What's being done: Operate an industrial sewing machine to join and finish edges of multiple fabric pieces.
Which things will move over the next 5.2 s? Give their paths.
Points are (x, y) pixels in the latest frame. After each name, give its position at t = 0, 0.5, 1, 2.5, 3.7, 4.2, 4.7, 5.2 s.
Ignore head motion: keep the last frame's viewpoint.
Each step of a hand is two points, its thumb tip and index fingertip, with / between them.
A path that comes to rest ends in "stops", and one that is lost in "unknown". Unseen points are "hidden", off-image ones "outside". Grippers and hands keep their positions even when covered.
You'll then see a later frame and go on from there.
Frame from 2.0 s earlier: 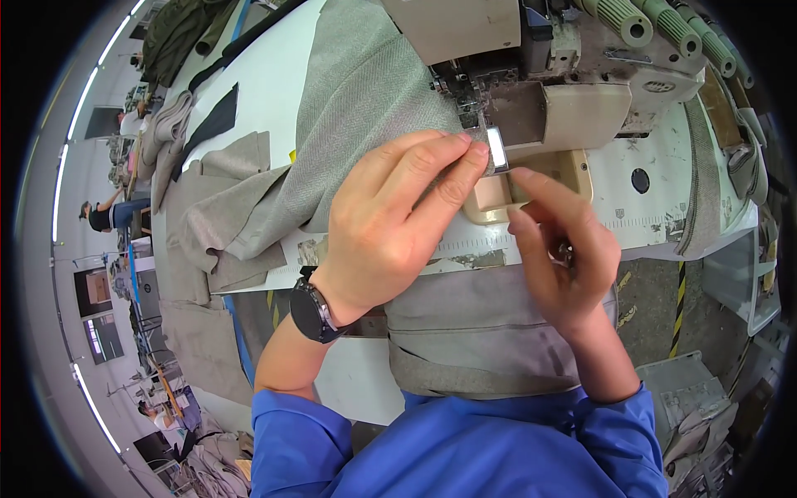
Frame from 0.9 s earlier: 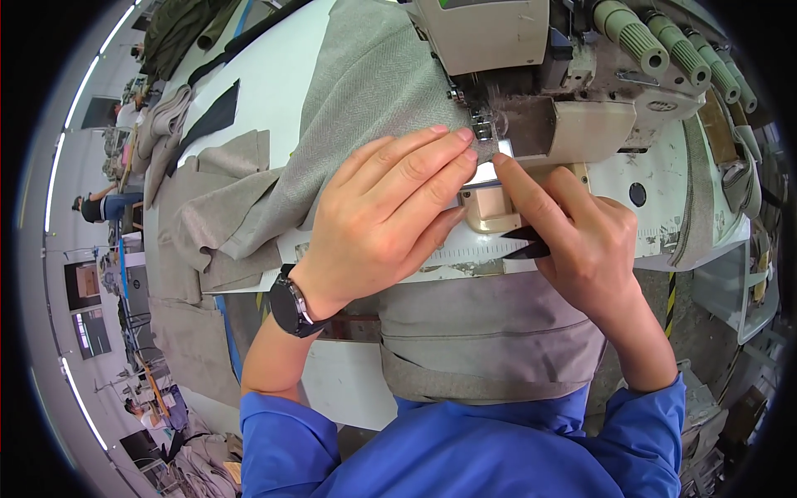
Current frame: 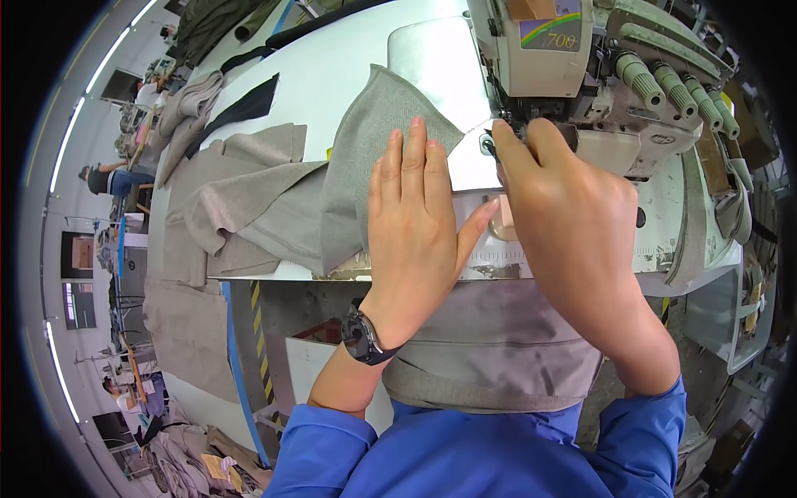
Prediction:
black thread snips: (496, 149) (490, 137) (527, 184) hidden (699, 179) (595, 385) (500, 249) (542, 320)
grey fabric panel: (330, 199) (319, 214) (311, 230) (226, 387) (520, 341) (485, 355) stops
grey ribbed fabric strip: (691, 218) (691, 218) (691, 218) hidden (682, 220) (568, 303) (471, 203) (524, 215)
left hand: (486, 207)/(434, 145) (445, 205)/(438, 164) (408, 212)/(428, 189) (82, 308)/(78, 299) (492, 305)/(495, 270) (582, 291)/(597, 302) (469, 170)/(469, 130) (391, 225)/(381, 200)
right hand: (529, 173)/(516, 129) (504, 153)/(505, 127) (542, 199)/(538, 162) (778, 280)/(778, 259) (696, 189)/(702, 186) (602, 360)/(606, 353) (469, 250)/(478, 248) (510, 320)/(525, 314)

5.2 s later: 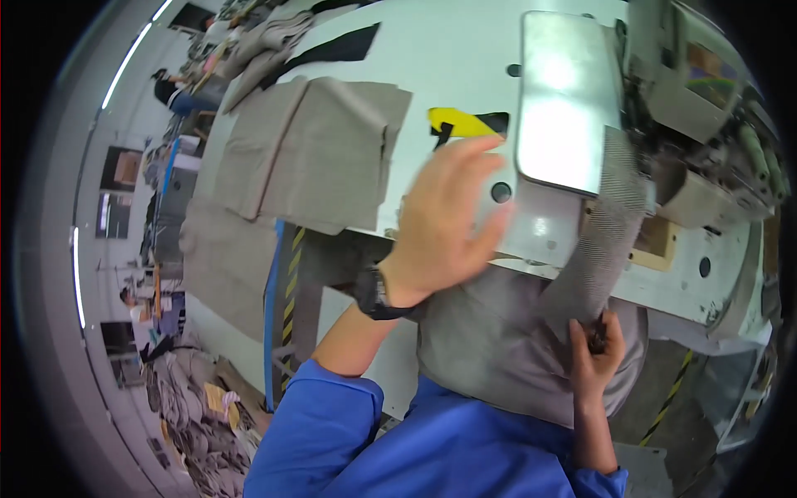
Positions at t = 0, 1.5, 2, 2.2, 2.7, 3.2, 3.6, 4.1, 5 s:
black thread snips: (596, 337) (679, 302) (641, 284) (630, 260) (615, 298) (620, 304) (643, 295) (647, 260) (623, 302)
grey fabric panel: (318, 149) (391, 262) (440, 182) (436, 172) (424, 156) (441, 172) (455, 184) (467, 184) (478, 177)
grey ribbed fabric strip: (606, 230) (625, 186) (625, 186) (623, 196) (618, 220) (624, 234) (637, 234) (628, 264) (600, 329)
left hand: (494, 203)/(492, 174) (173, 118)/(185, 104) (606, 212)/(604, 181) (606, 154)/(598, 145) (592, 182)/(590, 173) (600, 213)/(621, 191) (607, 228)/(642, 186) (577, 327)/(598, 298) (580, 278)/(621, 250)
right hand: (567, 328)/(582, 327) (620, 288)/(622, 301) (602, 253)/(614, 249) (613, 241)/(615, 249) (594, 275)/(585, 298) (599, 279)/(590, 303) (621, 262)/(611, 287) (625, 234)/(615, 265) (593, 286)/(598, 272)

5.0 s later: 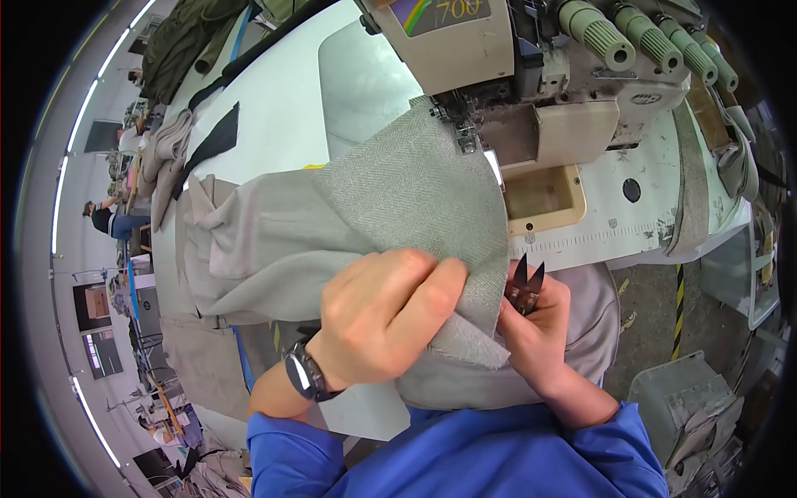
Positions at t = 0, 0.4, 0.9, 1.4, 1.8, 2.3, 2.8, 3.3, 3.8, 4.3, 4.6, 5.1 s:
black thread snips: (524, 288) (523, 271) (519, 233) (522, 220) (519, 220) (524, 228) (532, 216) (541, 216) (558, 253) (507, 252) (528, 269) (524, 249)
grey fabric panel: (336, 230) (331, 222) (319, 219) (311, 214) (308, 218) (325, 206) (325, 202) (326, 199) (316, 197) (318, 192) stops
grey ribbed fabric strip: (479, 342) (474, 323) (473, 291) (480, 242) (480, 190) hidden hidden hidden hidden hidden hidden hidden
left hand: (447, 294)/(469, 253) (445, 267)/(473, 238) (446, 232)/(467, 201) (426, 220)/(466, 175) (414, 224)/(469, 169) (458, 248)/(480, 209) (452, 229)/(470, 193) (451, 222)/(471, 188) (432, 190)/(461, 167) (431, 182)/(462, 161) (429, 199)/(476, 165) (433, 205)/(468, 165)
right hand: (480, 287)/(481, 269) (475, 283)/(479, 271) (472, 243)/(479, 236) (479, 228)/(474, 215) (475, 229)/(468, 219) (482, 236)/(478, 228) (487, 220)/(481, 216) (491, 213)/(483, 218) (516, 213)/(516, 197) (531, 235)/(493, 179) (531, 228)/(505, 181) (545, 229)/(497, 174)

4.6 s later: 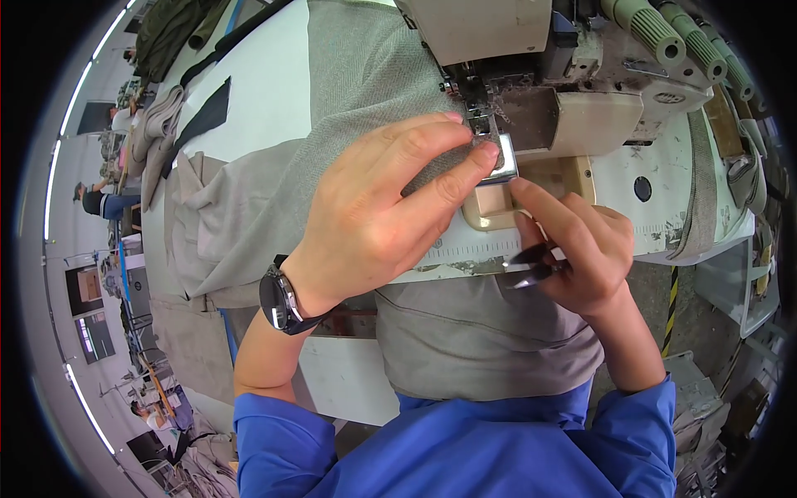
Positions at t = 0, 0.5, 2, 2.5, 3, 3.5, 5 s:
black thread snips: (536, 265) (532, 244) (527, 259) hidden hidden hidden hidden
grey fabric panel: (309, 172) (310, 169) (263, 213) (258, 180) (158, 278) (396, 363) (554, 324)
grey ribbed fabric strip: (702, 189) (702, 189) (702, 189) (702, 189) (702, 189) (702, 189) (721, 196)
left hand: (431, 183)/(487, 149) (435, 189)/(478, 148) (329, 206)/(319, 188) (177, 237)/(169, 226) (78, 351)/(73, 343) (163, 412)/(173, 404) (490, 333)/(508, 304)
right hand: (539, 220)/(518, 169) (554, 223)/(509, 161) (451, 234)/(470, 176) unknown

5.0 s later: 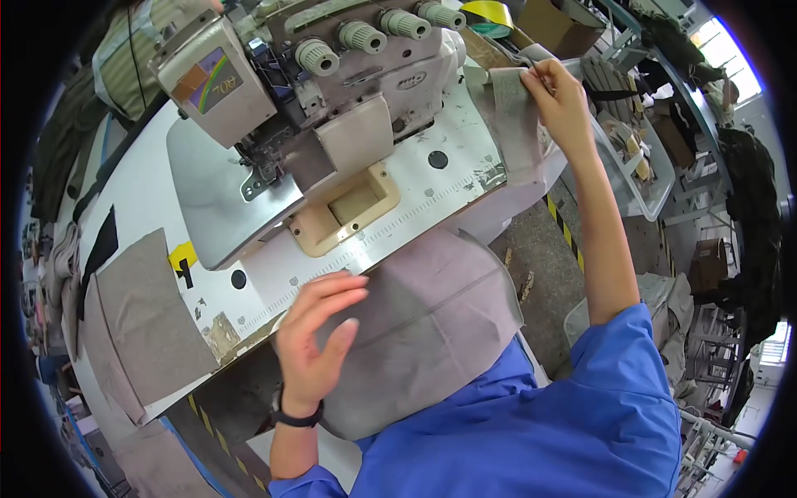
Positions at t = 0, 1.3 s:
grey ribbed fabric strip: (516, 122) (203, 279)
left hand: (356, 325)/(360, 298) (164, 236)/(167, 232)
right hand: (522, 74)/(532, 76) (269, 316)/(273, 294)

